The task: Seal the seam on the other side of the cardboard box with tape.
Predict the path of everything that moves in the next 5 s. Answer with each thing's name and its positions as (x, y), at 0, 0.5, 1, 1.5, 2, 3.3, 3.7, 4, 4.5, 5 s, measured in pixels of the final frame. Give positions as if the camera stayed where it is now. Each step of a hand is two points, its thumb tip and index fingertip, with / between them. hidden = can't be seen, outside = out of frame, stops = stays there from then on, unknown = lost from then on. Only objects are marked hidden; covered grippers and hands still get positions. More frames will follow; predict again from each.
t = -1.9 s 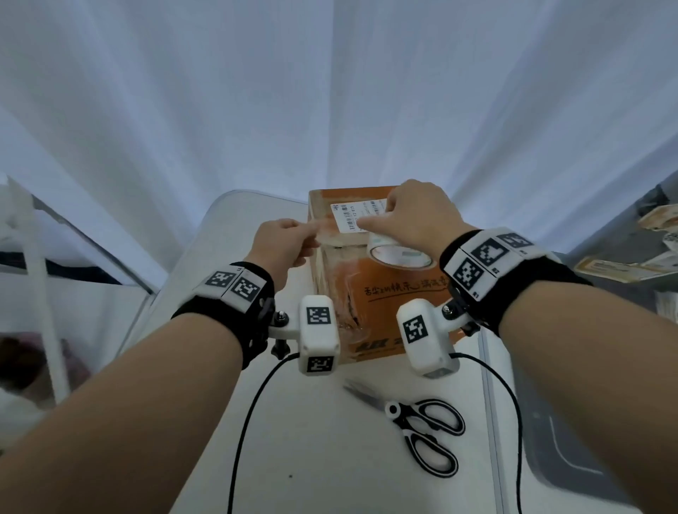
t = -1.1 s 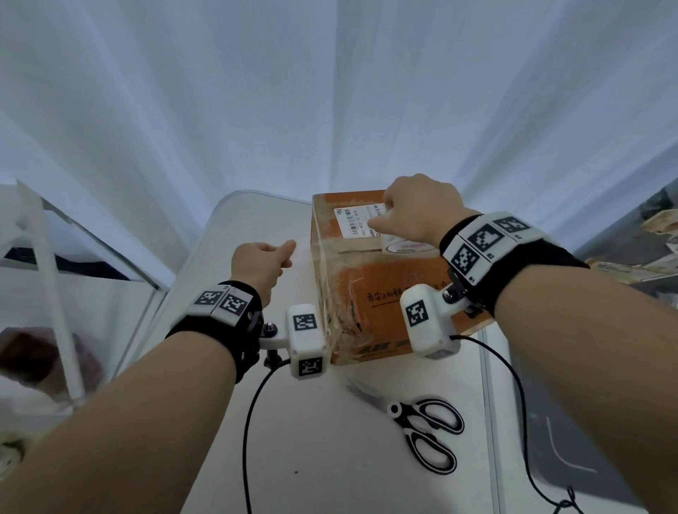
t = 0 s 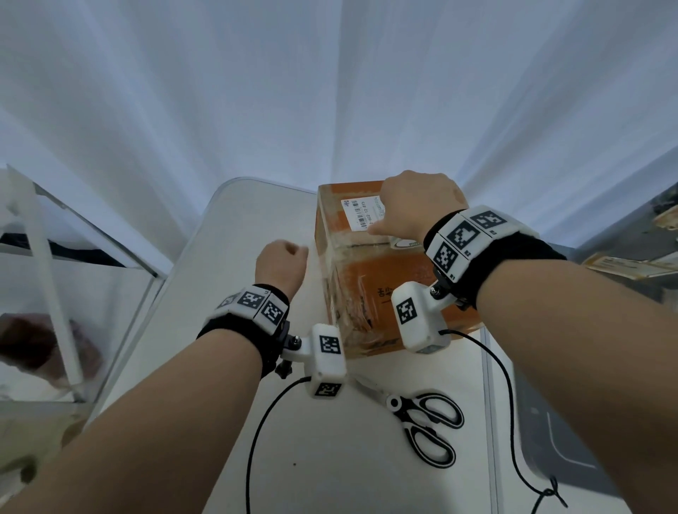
orange cardboard box: (390, 270) (392, 265) (391, 258) (391, 257) (395, 261) (385, 264) (371, 262) (360, 261) stops
roll of clear tape: (411, 233) (410, 226) (403, 218) (425, 223) (454, 230) (475, 240) (467, 242) (481, 263) (473, 270) (471, 277)
left hand: (311, 242)/(308, 261) (335, 230)/(324, 230) (378, 251)/(347, 200) (379, 253)/(350, 202) (373, 258)/(353, 204) (431, 274)/(407, 228) (418, 283)/(396, 229) (405, 280)/(386, 226) (415, 278)/(405, 233) (451, 290)/(434, 236)
right hand: (373, 219)/(393, 205) (386, 207)/(413, 215) (377, 187)/(401, 199) (392, 202)/(415, 206) (420, 211)/(442, 211) (449, 211)/(468, 228) (439, 213)/(462, 226) (443, 235)/(472, 250) (441, 243)/(464, 244) (440, 248)/(465, 262)

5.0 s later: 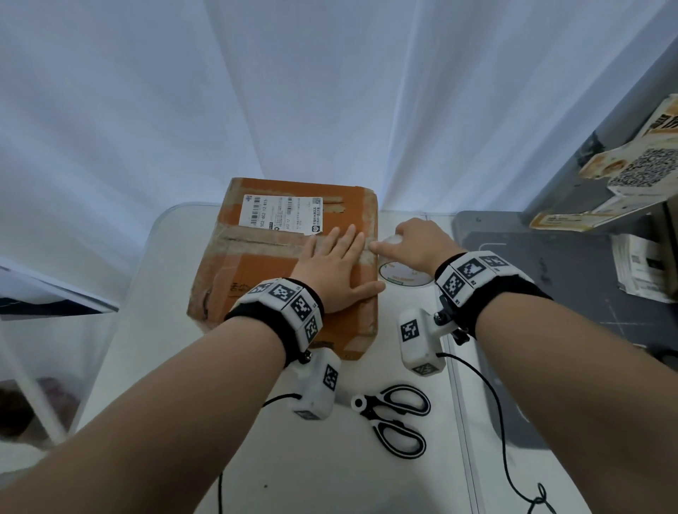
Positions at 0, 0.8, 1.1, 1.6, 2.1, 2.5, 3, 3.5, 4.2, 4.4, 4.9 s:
orange cardboard box: (290, 267) (284, 262) (274, 263) (304, 268) (288, 260) (267, 275) (282, 264) (281, 263) (296, 262) (294, 260) (271, 263)
roll of clear tape: (406, 265) (410, 267) (394, 281) (416, 237) (313, 173) (258, 174) (342, 195) (380, 201) (392, 268) (390, 270) (361, 233)
left hand: (384, 283)/(364, 231) (378, 276)/(358, 222) (366, 281)/(351, 228) (363, 249)/(340, 194) (271, 210)/(266, 155) (252, 207)/(252, 171) (270, 201)/(269, 164) (287, 224)/(276, 171) (306, 230)/(286, 174) (369, 274)/(334, 197) (322, 238)/(316, 175)
right hand: (370, 242)/(399, 251) (394, 240)/(426, 255) (383, 256)/(412, 276) (387, 201)/(419, 222) (284, 118)/(328, 144) (216, 127)/(257, 147) (307, 143)/(342, 159) (321, 154)/(371, 163) (356, 221)/(400, 240) (357, 222)/(393, 246) (349, 182)/(387, 213)

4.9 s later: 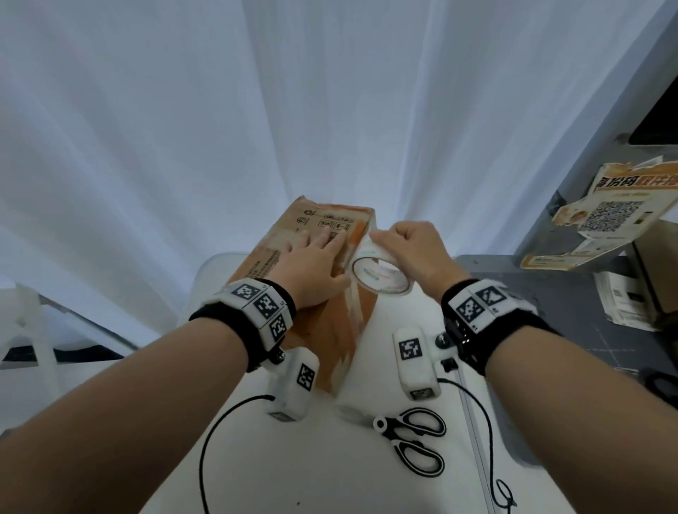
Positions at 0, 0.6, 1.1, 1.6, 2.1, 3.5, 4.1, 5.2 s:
orange cardboard box: (311, 291) (334, 328) (356, 327) (358, 330) (349, 315) (371, 326) (366, 326) (317, 314)
roll of clear tape: (381, 266) (308, 261) (326, 280) (373, 296) (343, 284) (440, 311) (434, 304) (417, 325)
left hand: (351, 271)/(345, 226) (297, 288)/(305, 265) (301, 300)/(299, 281) (313, 294)/(318, 269) (320, 309)/(306, 272) (377, 332)/(357, 287) (416, 339)/(386, 293) (355, 329)/(334, 287)
right hand: (371, 230)/(399, 251) (289, 227)/(313, 240) (313, 251)/(331, 262) (351, 277)/(363, 277) (317, 255)/(338, 271) (398, 288)/(429, 292) (410, 278)/(429, 285) (384, 298)/(409, 300)

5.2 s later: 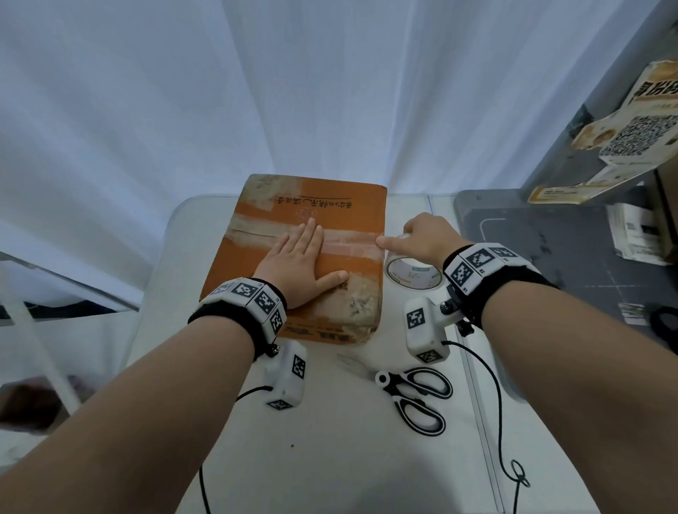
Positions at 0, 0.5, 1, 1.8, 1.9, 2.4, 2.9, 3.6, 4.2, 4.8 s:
orange cardboard box: (302, 259) (299, 254) (299, 253) (345, 236) (343, 237) (324, 245) (336, 239) stops
roll of clear tape: (414, 266) (410, 270) (400, 280) (354, 153) (346, 150) (311, 168) (378, 170) (432, 185) (428, 171) (431, 226)
left hand: (345, 273)/(320, 227) (403, 281)/(347, 223) (378, 288)/(355, 228) (340, 197)/(329, 142) (336, 196)/(331, 144) (289, 208)/(280, 174) (324, 201)/(314, 164) (336, 210)/(319, 169) (360, 214)/(341, 158) (366, 217)/(344, 170)
right hand: (377, 237)/(406, 240) (381, 236)/(405, 257) (388, 295)/(414, 270) (372, 168)/(400, 152) (361, 164)/(383, 99) (274, 126)/(303, 137) (341, 120)/(350, 124) (397, 156)/(429, 153) (390, 125)/(450, 127) (396, 186)/(436, 210)

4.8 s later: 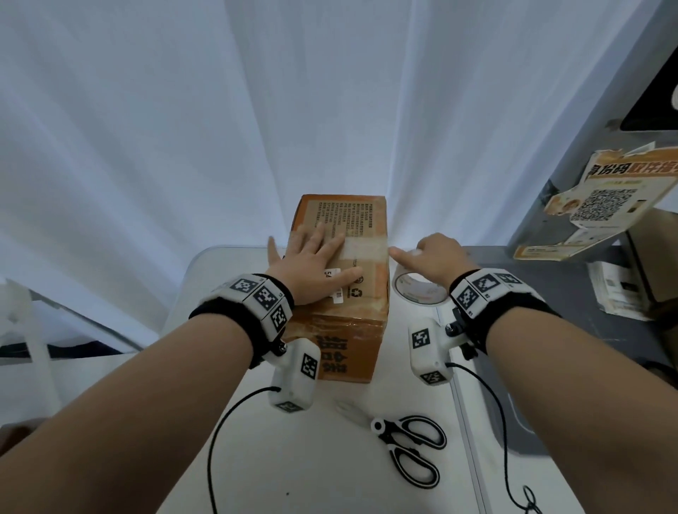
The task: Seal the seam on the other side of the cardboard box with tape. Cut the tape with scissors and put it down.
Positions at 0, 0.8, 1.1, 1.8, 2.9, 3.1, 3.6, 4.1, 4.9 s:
orange cardboard box: (337, 286) (309, 283) (332, 293) (360, 284) (370, 286) stops
roll of clear tape: (420, 281) (337, 234) (325, 255) (340, 268) (364, 273) (364, 273) (364, 273) (368, 273) (357, 262)
black and white scissors: (392, 436) (392, 436) (392, 436) (392, 436) (392, 436) (391, 435) (394, 402) (443, 326) (419, 326)
left hand: (361, 273)/(344, 232) (276, 280)/(248, 260) (307, 302)/(289, 249) (340, 297)/(324, 267) (359, 325)/(335, 288) (342, 339)/(328, 308) (330, 311)/(325, 283) (372, 277)/(362, 276) (353, 274)/(353, 274)
right hand: (388, 246)/(423, 267) (321, 210)/(344, 212) (301, 254)/(324, 231) (320, 287)/(339, 240) (416, 430)/(439, 423) (402, 466)/(407, 432) (416, 413)/(394, 389) (437, 361)/(444, 323) (403, 357)/(419, 319)

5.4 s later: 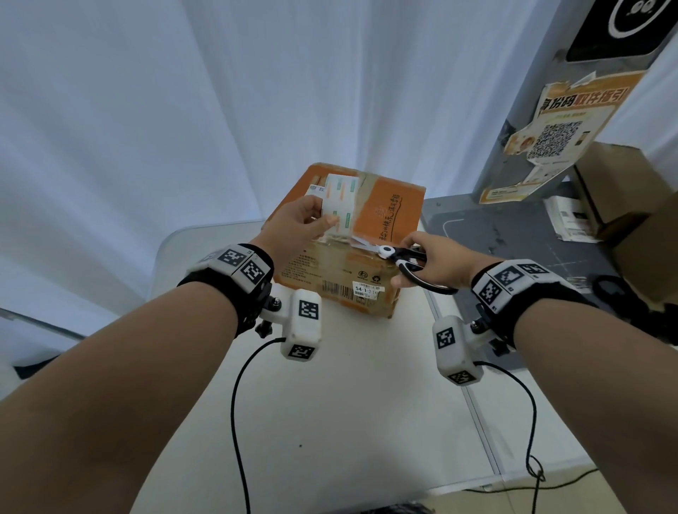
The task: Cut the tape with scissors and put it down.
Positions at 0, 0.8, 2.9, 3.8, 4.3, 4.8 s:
orange cardboard box: (350, 235) (350, 235) (349, 251) (309, 240) stops
roll of clear tape: (339, 206) (336, 218) (320, 229) (410, 268) (402, 291) (408, 289)
black and white scissors: (398, 258) (380, 267) (413, 241) (445, 297) (437, 312) (445, 309)
left hand: (337, 216)/(334, 219) (331, 224)/(335, 226) (309, 255)/(315, 239) (401, 277)/(404, 279) (392, 303)/(392, 308) (398, 277)/(405, 273)
right hand: (389, 284)/(398, 253) (374, 292)/(385, 268) (400, 262)/(414, 241) (444, 308)/(458, 305) (435, 327)/(447, 318) (429, 269)/(428, 262)

